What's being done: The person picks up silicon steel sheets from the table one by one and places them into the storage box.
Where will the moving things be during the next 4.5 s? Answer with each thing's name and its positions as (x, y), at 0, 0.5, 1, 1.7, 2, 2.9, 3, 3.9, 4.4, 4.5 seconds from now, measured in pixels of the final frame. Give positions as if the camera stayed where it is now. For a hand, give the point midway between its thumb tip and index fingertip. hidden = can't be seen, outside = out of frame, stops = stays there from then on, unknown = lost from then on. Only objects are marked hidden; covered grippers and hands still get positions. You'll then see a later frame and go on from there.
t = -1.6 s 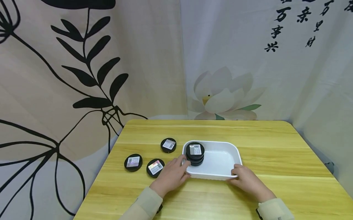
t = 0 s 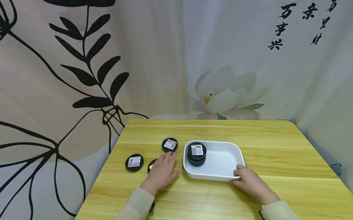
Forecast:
left hand: (176, 160) (171, 160) (168, 160) (164, 161) (162, 162) (158, 165) (158, 165) (156, 167) stops

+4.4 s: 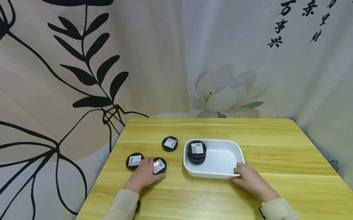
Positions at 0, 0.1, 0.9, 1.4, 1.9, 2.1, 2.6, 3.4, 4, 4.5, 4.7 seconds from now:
black round silicon steel sheet with label: (158, 166) (158, 166) (158, 166) (158, 165) (158, 166) (159, 165) (161, 164) (165, 161) (167, 159) stops
left hand: (156, 166) (156, 166) (156, 166) (155, 167) (155, 166) (156, 166) (159, 165) (162, 161) (164, 159) (166, 158) (167, 157)

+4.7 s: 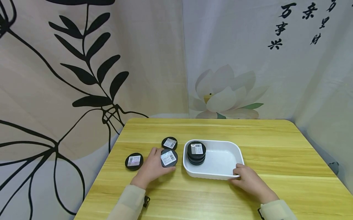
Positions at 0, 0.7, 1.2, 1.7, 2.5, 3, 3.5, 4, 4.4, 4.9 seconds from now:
black round silicon steel sheet with label: (169, 158) (172, 157) (174, 157) (176, 155) (180, 152) (183, 150) (184, 149) (187, 149) (188, 148) (192, 147)
left hand: (166, 158) (169, 156) (171, 157) (174, 155) (177, 153) (180, 150) (181, 150) (184, 149) (186, 148) (189, 147)

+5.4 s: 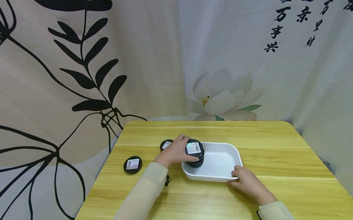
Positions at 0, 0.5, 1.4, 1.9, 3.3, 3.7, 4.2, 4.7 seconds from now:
black round silicon steel sheet with label: (194, 149) (195, 148) (200, 149) (202, 148) (210, 148) (211, 149) (212, 149) (214, 150)
left hand: (192, 148) (194, 149) (198, 149) (200, 148) (207, 149) (209, 150) (209, 151) (212, 152)

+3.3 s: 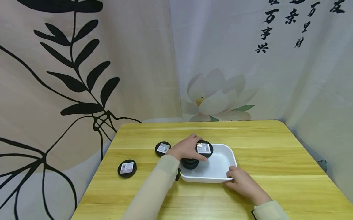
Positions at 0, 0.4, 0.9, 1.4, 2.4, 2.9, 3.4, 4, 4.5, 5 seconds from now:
black round silicon steel sheet with label: (204, 149) (206, 150) (206, 150) (209, 151) (213, 151) (215, 152) (216, 152) (218, 153) (218, 155) (218, 160)
left hand: (202, 149) (203, 151) (204, 151) (206, 152) (210, 153) (212, 154) (213, 154) (215, 155) (215, 157) (216, 161)

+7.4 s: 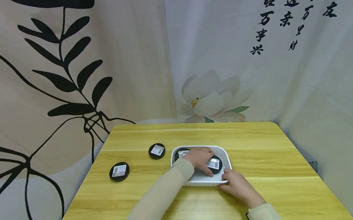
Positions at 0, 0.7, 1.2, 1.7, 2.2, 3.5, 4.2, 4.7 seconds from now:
left hand: (209, 166) (208, 167) (209, 166) (209, 164) (209, 160) (207, 155) (204, 157) (201, 158)

